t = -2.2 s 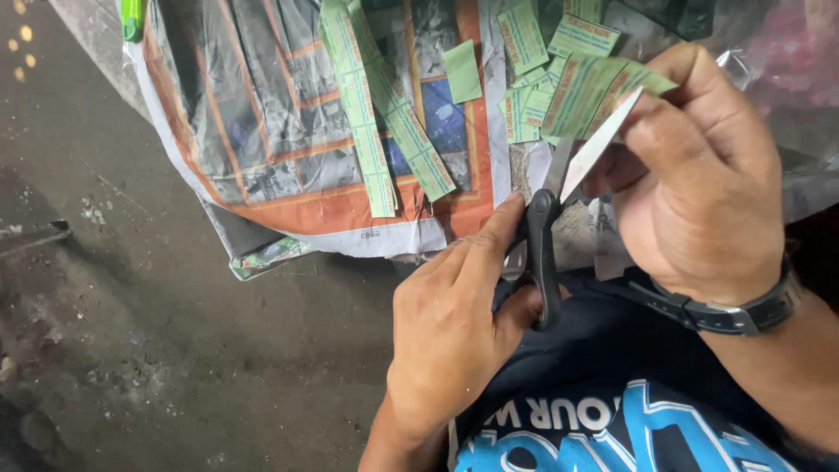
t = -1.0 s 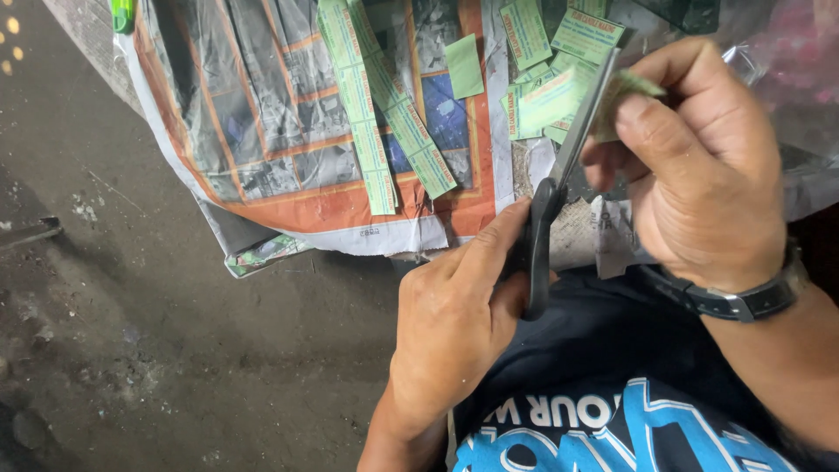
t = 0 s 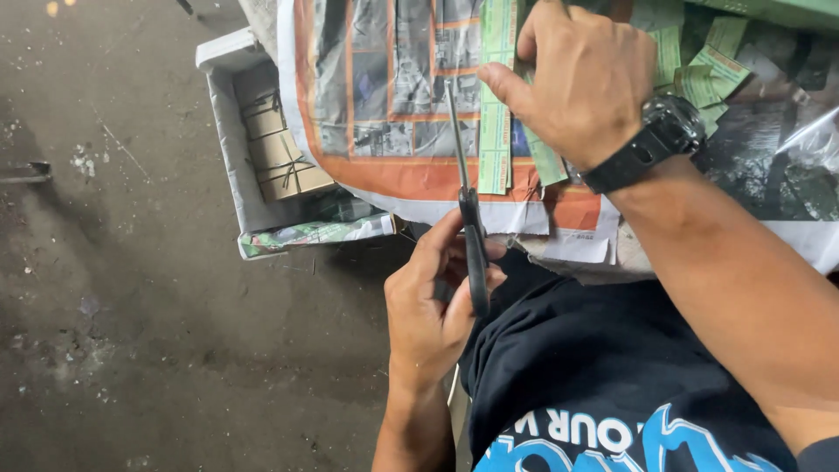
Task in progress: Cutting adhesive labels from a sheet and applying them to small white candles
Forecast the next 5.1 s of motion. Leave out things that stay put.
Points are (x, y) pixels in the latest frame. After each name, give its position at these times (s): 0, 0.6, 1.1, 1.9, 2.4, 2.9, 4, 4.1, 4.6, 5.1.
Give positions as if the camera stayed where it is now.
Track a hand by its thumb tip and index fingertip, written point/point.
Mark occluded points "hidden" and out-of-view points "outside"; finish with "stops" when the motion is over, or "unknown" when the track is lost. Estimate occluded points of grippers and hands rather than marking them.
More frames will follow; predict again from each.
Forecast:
black-handled scissors: (468, 205) (487, 209) (586, 210) (606, 153) stops
bunch of long green label strips: (497, 92) (628, 64) (814, 144) (750, 235) (783, 193) (795, 216) (742, 227) (732, 221) (747, 229) (740, 229)
long green label strip: (545, 157) (545, 157) (545, 157) (545, 157) (515, 105) (674, 259) hidden hidden hidden hidden
left hand: (478, 265)/(464, 210) (497, 269)/(486, 215) (565, 272)/(581, 203) (737, 207)/(728, 199) (527, 40)/(502, 45) (756, 205)/(712, 157) (729, 194)/(690, 198) (716, 187)/(693, 183) (717, 202)/(700, 195) (739, 197)/(709, 193)
right hand: (476, 69)/(533, 62) (624, 82)/(639, 52) (786, 128)/(763, 131) (689, 236)/(674, 221) (760, 171)/(732, 152) (759, 176)/(711, 170) (676, 222)/(685, 173) (692, 221)/(684, 167) (740, 189)/(742, 189) (754, 207)/(742, 188)

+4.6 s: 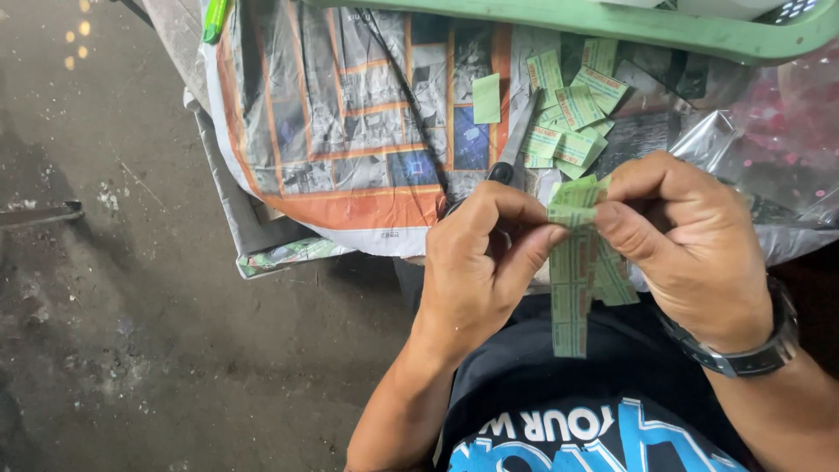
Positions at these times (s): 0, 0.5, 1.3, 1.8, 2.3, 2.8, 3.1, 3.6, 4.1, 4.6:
bunch of long green label strips: (579, 256) (565, 259) (558, 245) (561, 222) (494, 242) (509, 243) (540, 248) (540, 236) (550, 243) (558, 236)
left hand: (557, 230)/(541, 224) (563, 228)/(544, 224) (547, 225)/(530, 221) (558, 232)/(532, 224) (503, 237)/(491, 228) (507, 232)/(494, 227) (524, 223)/(515, 229) (529, 215)/(515, 225) (542, 220)/(524, 233) (547, 213)/(529, 225)
right hand: (598, 211)/(605, 208) (600, 231)/(595, 211) (587, 245)/(583, 196) (579, 228)/(583, 188) (534, 233)/(514, 210) (550, 245)/(524, 212) (562, 203)/(556, 202) (566, 203)/(575, 204) (597, 186)/(578, 181) (606, 174)/(576, 177)

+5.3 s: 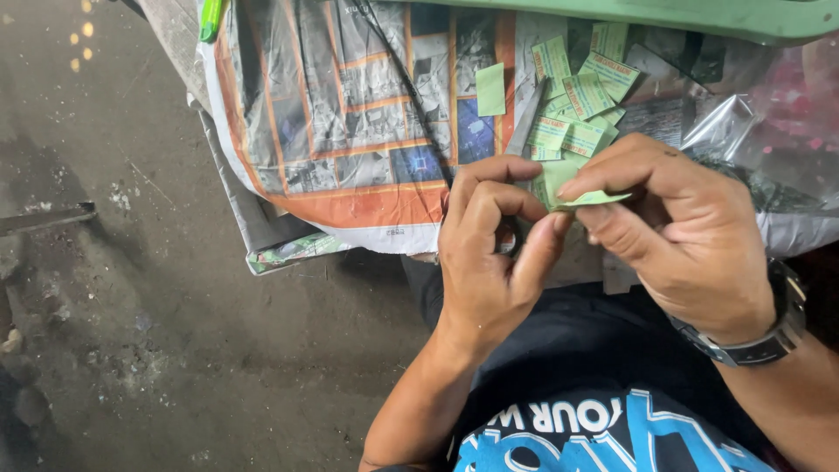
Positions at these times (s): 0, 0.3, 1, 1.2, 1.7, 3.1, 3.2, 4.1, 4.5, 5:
bunch of long green label strips: (574, 194) (590, 209) (615, 217) (626, 208) (647, 192) (714, 149) (737, 155) (719, 148) (657, 148) (683, 147)
left hand: (557, 213)/(535, 217) (569, 221)/(570, 220) (588, 235)/(572, 246) (614, 256)/(563, 227) (602, 247)/(595, 221) (611, 270)/(592, 251) (607, 298)/(590, 277) (593, 269)/(585, 297) (579, 267)/(551, 286) (582, 275)/(561, 286)
right hand: (580, 208)/(568, 193) (597, 208)/(587, 197) (697, 121)/(628, 109) (688, 133)/(632, 117) (741, 89)/(690, 101) (763, 102)/(703, 125) (816, 71)/(763, 95) (792, 136)/(636, 123) (669, 183)/(600, 187) (681, 184)/(624, 203)

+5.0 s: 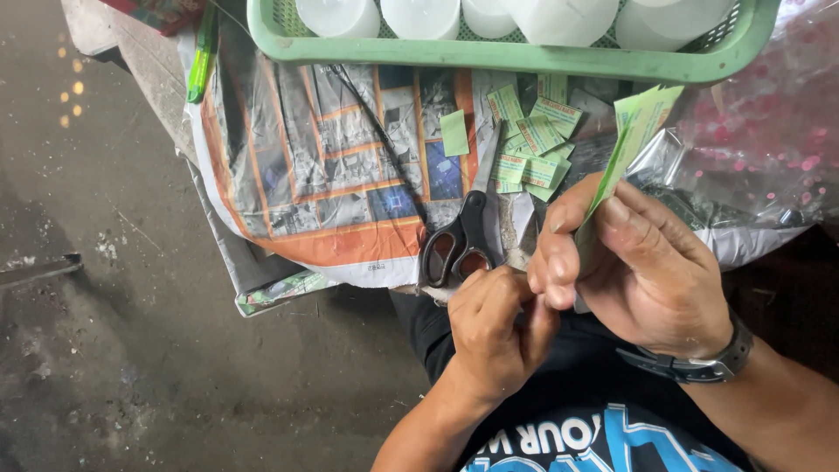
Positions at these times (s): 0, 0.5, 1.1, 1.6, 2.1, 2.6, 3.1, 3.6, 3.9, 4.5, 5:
black-handled scissors: (473, 206) (473, 206) (473, 206) (468, 208) (468, 206) (413, 217) (503, 253) (523, 237) (523, 236) (519, 234) (514, 237)
bunch of long green label strips: (613, 177) (613, 178) (528, 243) (615, 190) (614, 197) (577, 178) (572, 192) (565, 192) (564, 195) (559, 195) (586, 193)
left hand: (546, 294)/(530, 305) (553, 288)/(540, 299) (507, 239)/(506, 235) (464, 255)/(436, 212) (446, 254)/(441, 209) (466, 270)/(452, 219) (489, 313)/(478, 224) (493, 303)/(493, 210) (488, 297)/(490, 206) (481, 277)/(487, 212) (513, 304)/(498, 246)
right hand: (610, 209)/(565, 228) (608, 214)/(565, 222) (543, 256)/(545, 288) (625, 211)/(605, 237) (617, 198)/(584, 232) (593, 198)/(588, 239) (602, 230)/(563, 246) (603, 223)/(573, 264) (600, 222)/(573, 263) (592, 210)/(572, 232) (591, 198)/(604, 238)

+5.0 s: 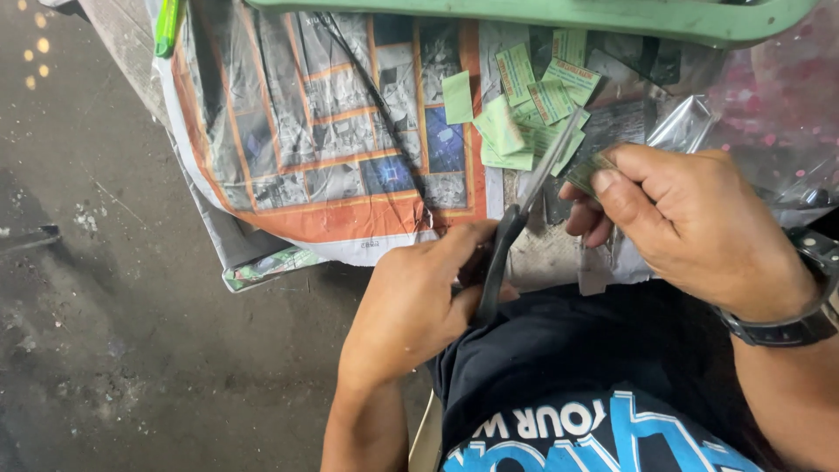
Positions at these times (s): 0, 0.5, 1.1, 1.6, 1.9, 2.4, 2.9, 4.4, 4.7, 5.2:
black-handled scissors: (513, 220) (571, 184) (442, 184) (529, 213) (532, 209) (534, 209) (533, 207) (500, 98) (497, 122) (560, 199)
bunch of long green label strips: (593, 173) (583, 177) (570, 181) (575, 160) (571, 159) (571, 158) (572, 165) (574, 199) (612, 154) (615, 129)
left hand: (509, 292)/(496, 230) (522, 235)/(541, 170) (445, 228)/(435, 168) (498, 291)/(499, 189) (495, 284)/(500, 186) (498, 282)/(503, 182) (493, 278)/(502, 184) (532, 170)/(502, 116) (535, 198)/(490, 118) (518, 287)/(529, 190)
right hand: (598, 179)/(609, 223) (573, 238)/(564, 262) (595, 199)/(580, 220) (606, 182)/(579, 222) (604, 196)/(580, 205) (600, 188)/(580, 219) (600, 186)/(576, 202) (590, 200)/(591, 199) (628, 161)/(633, 158) (650, 150)/(645, 140)

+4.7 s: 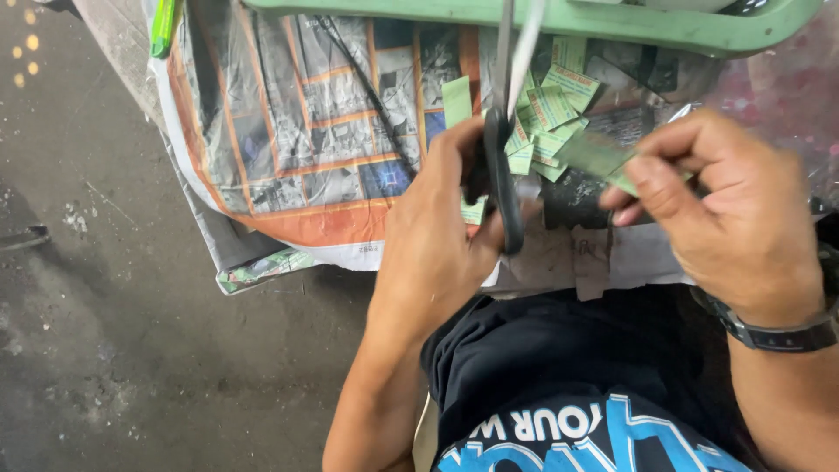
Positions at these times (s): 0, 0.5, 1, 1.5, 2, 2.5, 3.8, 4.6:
black-handled scissors: (497, 128) (558, 206) (558, 205) (557, 206) (550, 206) (542, 202) (248, 172) (261, 101)
bunch of long green label strips: (610, 161) (614, 138) (607, 144) (609, 145) (606, 154) (587, 145) hidden hidden
pile of cut green labels: (551, 111) (551, 111) (551, 111) (551, 111) (551, 111) (551, 111) (551, 111) (471, 142)
left hand: (534, 205)/(490, 125) (517, 293)/(528, 197) (516, 287)/(525, 192) (506, 282)/(527, 193) (496, 277)/(518, 191) (490, 271)/(508, 205) (272, 233)/(225, 180) (250, 153)/(247, 144)
right hand: (626, 168)/(630, 166) (649, 158)/(643, 148) (643, 163)/(638, 156) (643, 161)/(638, 155) (638, 165)/(627, 157) (610, 151)/(604, 145) (474, 211)/(476, 167) (461, 244)/(444, 119)

